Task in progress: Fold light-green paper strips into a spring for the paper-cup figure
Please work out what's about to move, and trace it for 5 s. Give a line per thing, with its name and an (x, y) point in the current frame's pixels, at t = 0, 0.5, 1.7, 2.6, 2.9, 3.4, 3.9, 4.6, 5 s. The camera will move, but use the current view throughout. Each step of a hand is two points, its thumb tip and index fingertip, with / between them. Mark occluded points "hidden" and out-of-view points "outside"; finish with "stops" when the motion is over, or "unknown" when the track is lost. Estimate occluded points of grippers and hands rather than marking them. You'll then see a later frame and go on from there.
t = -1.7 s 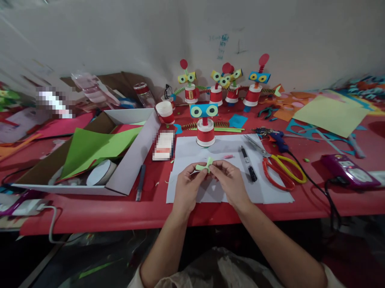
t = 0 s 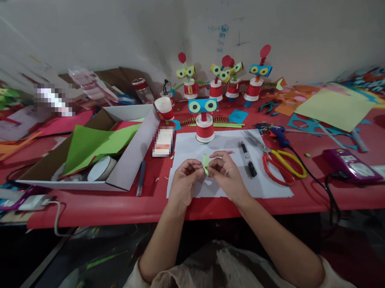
left hand: (205, 169)/(199, 164) (205, 168)/(202, 165) (201, 167)/(200, 172) (208, 165)/(205, 169) (206, 170)/(203, 168) (208, 168)/(206, 167) (204, 164)/(202, 164) (209, 170)/(206, 164) (205, 165)/(200, 163)
right hand: (205, 169)/(211, 159) (207, 169)/(204, 168) (204, 169)/(204, 168) (208, 165)/(206, 164) (207, 165)/(206, 165) (204, 168)/(204, 165) (205, 168)/(203, 160) (207, 166)/(206, 169) (204, 167)/(204, 164)

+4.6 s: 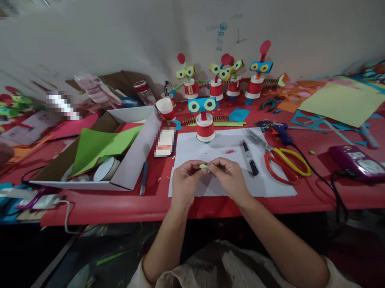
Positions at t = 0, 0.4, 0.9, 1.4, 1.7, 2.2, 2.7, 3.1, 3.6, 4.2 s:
light-green folded paper spring: (205, 166) (203, 162) (203, 164) (204, 165) (206, 162) (207, 162) (209, 160) (206, 160) (206, 161) (203, 163)
left hand: (209, 169)/(206, 163) (205, 165)/(200, 162) (206, 165)/(204, 164) (207, 165)/(202, 170) (210, 164)/(204, 169) (205, 163)/(204, 167) (211, 163)/(208, 165) (209, 163)/(206, 163) (205, 160)/(205, 163) (208, 164)/(204, 166)
right hand: (207, 165)/(206, 168) (204, 166)/(204, 163) (207, 166)/(204, 167) (205, 169)/(205, 170) (207, 166)/(207, 166) (209, 162)/(210, 163) (208, 163)/(210, 164) (208, 163)/(205, 162) (208, 164)/(205, 160) (205, 167)/(205, 164)

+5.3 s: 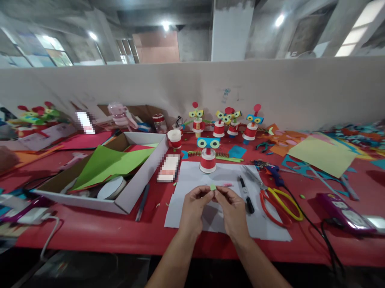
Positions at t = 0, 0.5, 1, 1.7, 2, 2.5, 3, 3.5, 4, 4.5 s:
light-green folded paper spring: (213, 188) (213, 194) (214, 197) (209, 205) (211, 208) (214, 211) stops
left hand: (215, 194)/(212, 191) (212, 197)/(212, 192) (213, 196)/(213, 197) (212, 200)/(211, 204) (213, 204)/(211, 203) (217, 214)/(216, 205) (215, 212)/(215, 207) (217, 214)/(216, 209) (215, 216)/(215, 211) (215, 220)/(219, 211)
right hand: (214, 192)/(213, 189) (212, 197)/(211, 198) (214, 200)/(212, 199) (212, 204)/(210, 202) (213, 207)/(214, 204) (217, 210)/(217, 207) (219, 211)/(217, 207) (220, 213)/(218, 209) stops

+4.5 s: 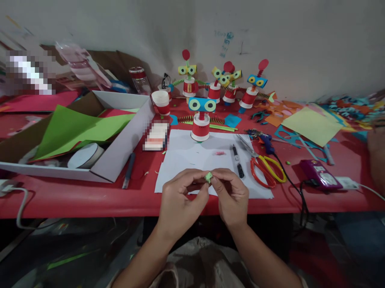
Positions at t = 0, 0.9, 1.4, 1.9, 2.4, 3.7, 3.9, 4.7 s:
light-green folded paper spring: (209, 177) (202, 172) (200, 176) (199, 178) (198, 178) (195, 163) (192, 168) (191, 166)
left hand: (208, 184)/(213, 176) (202, 175)/(201, 169) (201, 179)/(200, 175) (200, 182)/(200, 181) (195, 177)/(197, 183) (195, 165)/(199, 161) (189, 171)/(193, 165) (190, 169)/(192, 164)
right hand: (212, 180)/(213, 176) (204, 180)/(203, 170) (204, 181)/(198, 177) (205, 184)/(199, 186) (197, 186)/(197, 184) (203, 170)/(199, 157) (212, 171)/(207, 161) (210, 172)/(205, 168)

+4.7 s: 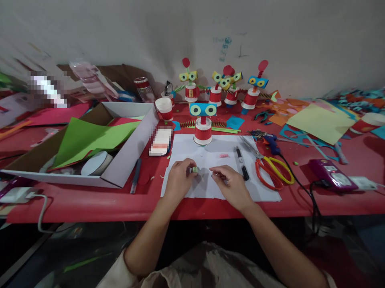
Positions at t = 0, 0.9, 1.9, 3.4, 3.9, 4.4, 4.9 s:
light-green folded paper spring: (195, 170) (205, 163) (204, 92) (202, 154) (216, 86) (206, 96) (205, 98)
left hand: (194, 173)/(196, 168) (204, 165)/(206, 155) (186, 120)/(180, 108) (199, 156)/(195, 150) (200, 148)/(194, 142) (194, 156)/(192, 152) (196, 156)/(192, 153)
right hand: (215, 176)/(209, 171) (207, 171)/(204, 158) (203, 96)/(206, 94) (206, 162)/(203, 146) (214, 96)/(217, 95) (205, 100)/(209, 99) (207, 103)/(209, 100)

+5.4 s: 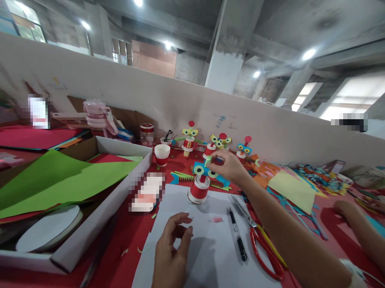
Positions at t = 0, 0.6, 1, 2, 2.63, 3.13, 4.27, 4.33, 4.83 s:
light-green folded paper spring: (208, 160) (207, 161) (207, 160) (207, 160) (207, 160) (207, 160) (199, 222) (198, 224) (196, 223)
blue hot glue gun: (251, 200) (251, 200) (251, 200) (251, 200) hidden hidden (257, 202) (256, 202) (268, 208)
left hand: (193, 225)/(188, 217) (193, 225)/(188, 217) (192, 225)/(188, 217) (191, 226)/(186, 218) (190, 227)/(186, 219) (187, 214)/(185, 196) (196, 226)/(194, 215) (195, 224)/(193, 215) (193, 225)/(191, 217)
right hand: (208, 165)/(209, 162) (208, 165)/(209, 160) (214, 163)/(208, 159) (226, 138)/(212, 140) (212, 161)/(210, 149) (241, 187)/(241, 177) (258, 210)/(259, 211) (258, 210)/(260, 213) (260, 226)/(258, 219)

